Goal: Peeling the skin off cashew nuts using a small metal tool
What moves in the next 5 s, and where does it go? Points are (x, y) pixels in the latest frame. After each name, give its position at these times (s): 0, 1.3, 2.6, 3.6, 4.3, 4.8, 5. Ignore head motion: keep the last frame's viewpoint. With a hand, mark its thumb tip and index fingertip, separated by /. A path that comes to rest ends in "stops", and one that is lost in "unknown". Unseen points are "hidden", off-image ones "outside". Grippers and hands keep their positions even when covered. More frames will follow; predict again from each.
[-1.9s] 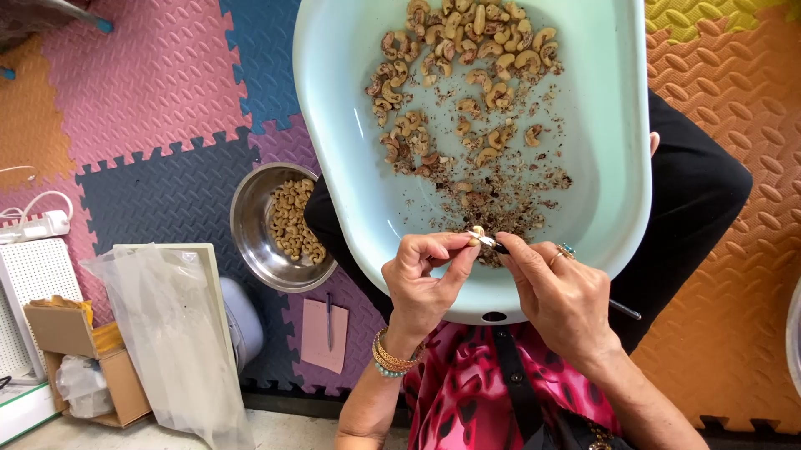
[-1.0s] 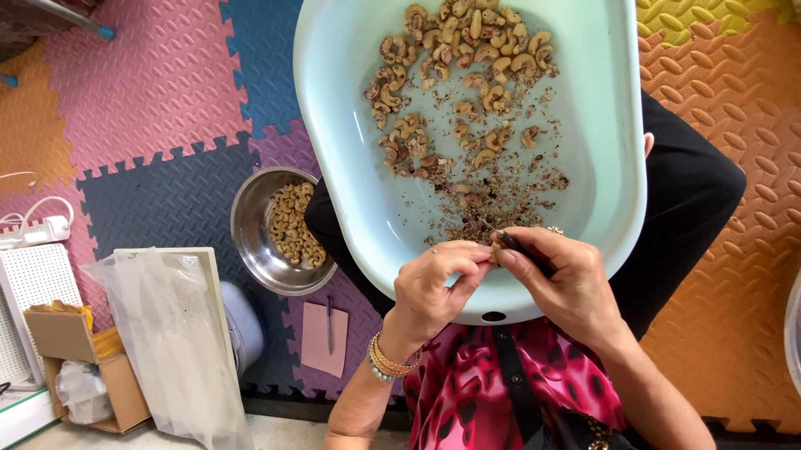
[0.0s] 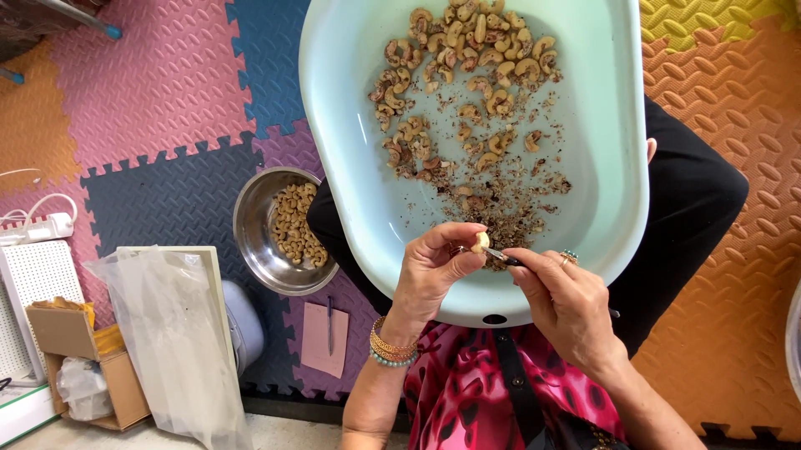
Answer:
small black-handled knife: (512, 261) (516, 260) (518, 256) (532, 242) (539, 237) (560, 228) (562, 225)
left hand: (484, 258)/(479, 231) (496, 262)/(484, 235) (490, 261)/(473, 236) (385, 160)/(387, 152) (484, 102)/(488, 86) (500, 229)/(508, 208) (502, 238)/(506, 218)
right hand: (519, 265)/(507, 251) (523, 264)/(512, 254) (526, 259)/(517, 247) (542, 251)/(529, 235) (545, 255)/(537, 232) (529, 226)/(527, 216) (536, 220)/(527, 220)

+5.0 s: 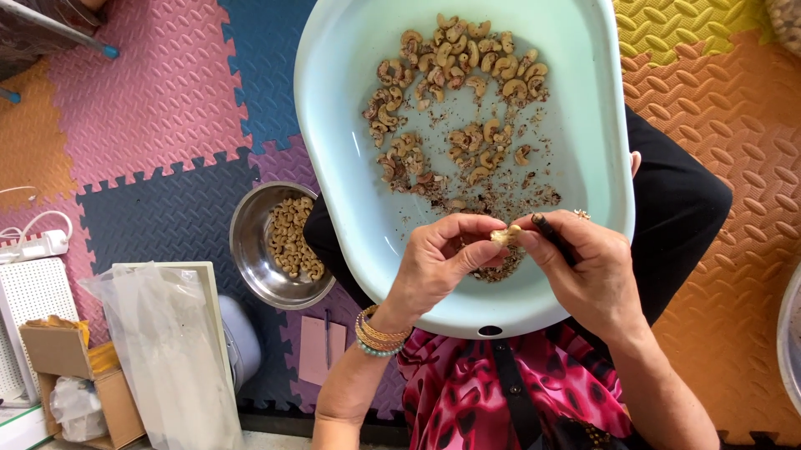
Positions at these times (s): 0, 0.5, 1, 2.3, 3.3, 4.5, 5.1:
small black-handled knife: (551, 235) (518, 250) (516, 250) (512, 250) (515, 253) stops
cashew nut: (504, 235) (488, 227) (482, 229) (484, 228) (486, 230) stops
left hand: (493, 248)/(497, 228) (494, 246)/(481, 229) (485, 246)/(471, 232) (480, 243)/(472, 236) (481, 244)/(474, 239) (474, 238)/(476, 233) (472, 240)/(475, 234)
right hand: (526, 230)/(516, 230) (525, 253)/(512, 237) (520, 254)/(508, 242) (516, 253)/(505, 241) (522, 258)/(508, 246) stops

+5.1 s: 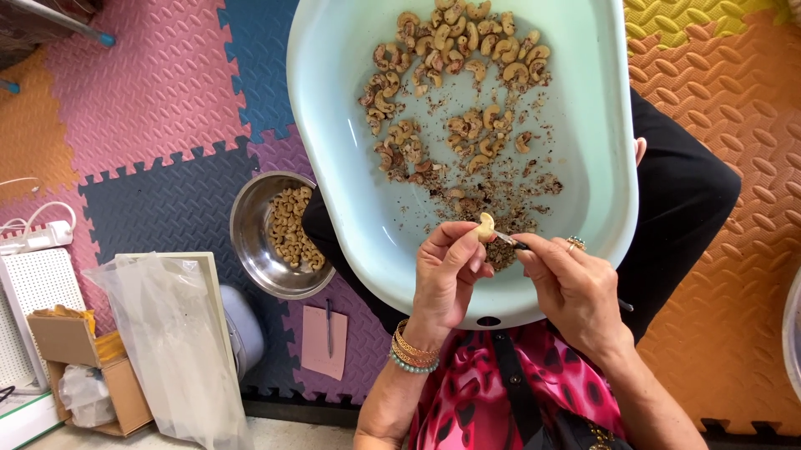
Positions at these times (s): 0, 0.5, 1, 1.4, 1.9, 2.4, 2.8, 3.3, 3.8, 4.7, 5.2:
small black-handled knife: (521, 245) (519, 246) (532, 236) (542, 244) (542, 245) (546, 240) (538, 233) (516, 250) (527, 235) (514, 253) (526, 236)
cashew nut: (486, 228) (486, 229) (491, 237) (496, 242) (503, 251) (502, 250) (492, 242) (489, 236) (496, 251) (488, 245) (496, 254)
left hand: (472, 233)/(475, 226) (472, 235)/(473, 229) (477, 243)/(478, 237) (501, 256)/(489, 234) (498, 262)/(492, 249) (503, 268)/(498, 241) (497, 257)/(488, 233) (497, 254)/(482, 236) (500, 264)/(490, 244) (474, 242)/(480, 230) (482, 251)/(485, 242)
right hand: (527, 248)/(512, 241) (525, 249)/(514, 240) (539, 242)/(524, 234) (527, 247)/(521, 231) (522, 253)/(513, 243) (521, 249)/(516, 239) (542, 238)/(524, 223) (524, 254)/(515, 242) (534, 241)/(521, 227) (522, 257)/(516, 242) (537, 244)/(527, 228)

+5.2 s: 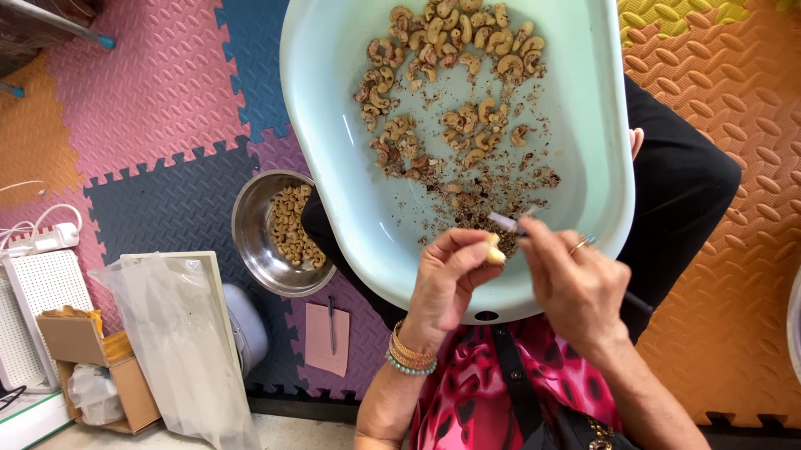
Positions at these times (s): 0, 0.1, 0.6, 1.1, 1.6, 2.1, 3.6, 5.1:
small black-handled knife: (523, 231) (531, 229) (552, 223) (544, 221) (548, 216) (546, 216) (533, 234) (529, 224)
cashew nut: (494, 250) (498, 255) (337, 254) hidden hidden hidden hidden hidden
cashew nut: hidden hidden hidden hidden hidden (475, 129) (509, 214) (510, 231)
left hand: (480, 247)/(483, 238) (484, 251)/(489, 241) (325, 252)/(319, 240) (266, 236)/(259, 230) (441, 69)/(436, 46) (477, 141)/(475, 128) (505, 230)/(502, 218) (501, 239)/(506, 233)
right hand: (535, 239)/(524, 223) (540, 235)/(530, 221) (557, 232)/(552, 215) (545, 230)/(543, 214) (555, 223)/(544, 212) (551, 223)/(539, 211) (543, 236)/(532, 221) (535, 230)/(523, 220)

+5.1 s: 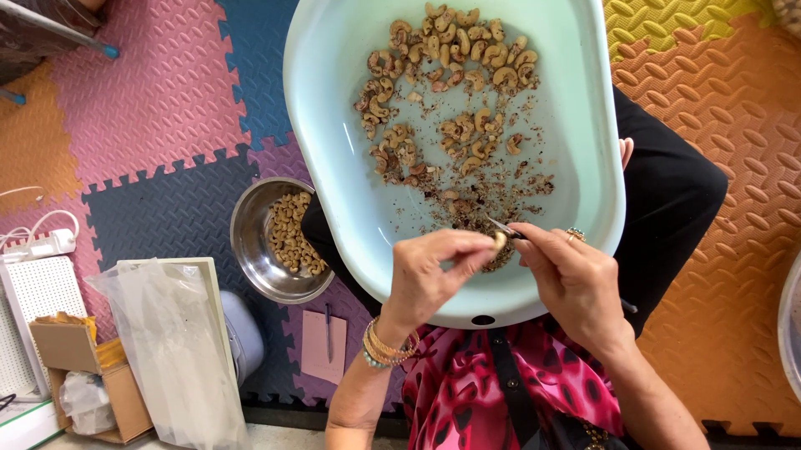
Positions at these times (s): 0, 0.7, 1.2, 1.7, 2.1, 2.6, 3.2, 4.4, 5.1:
small black-handled knife: (517, 235) (512, 245) (520, 239) (517, 245) (509, 247) (509, 233) (503, 250) stops
cashew nut: (498, 241) (489, 228) (493, 236) (493, 236) (484, 230) (494, 247) (478, 231) stops
left hand: (490, 250)/(494, 243) (482, 241)/(480, 232) (488, 250)/(485, 241) (493, 251)/(485, 236) (484, 241)/(478, 228) (489, 257)/(493, 248) (481, 244)/(476, 232) (477, 243)/(477, 237) (480, 246)/(475, 239)
right hand: (523, 241)/(512, 231) (521, 251)/(508, 233) (520, 242)/(506, 229) (516, 249)/(502, 232) (516, 252)/(505, 234) (521, 237)/(506, 220) (513, 254)/(500, 237) stops

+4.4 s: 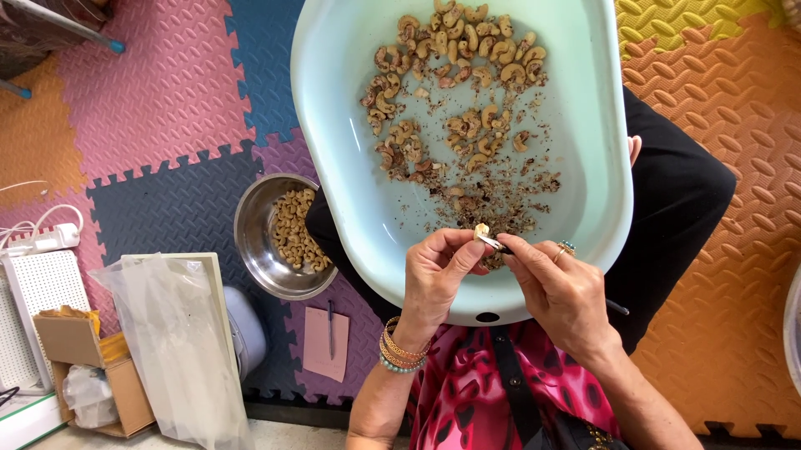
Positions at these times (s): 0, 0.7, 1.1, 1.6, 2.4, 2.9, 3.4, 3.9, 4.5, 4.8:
cashew nut: (482, 233) (482, 233) (482, 234) (477, 235) (481, 252) (491, 255) (476, 242) (477, 241) (472, 239) (471, 240)
left hand: (482, 243)/(482, 236) (484, 245)/(480, 238) (485, 247)/(480, 240) (481, 247)/(477, 242) (482, 263)/(483, 260) (486, 263)/(486, 248) (467, 247)/(472, 232) (469, 249)/(472, 232) (466, 247)/(466, 231) (464, 245)/(469, 230)

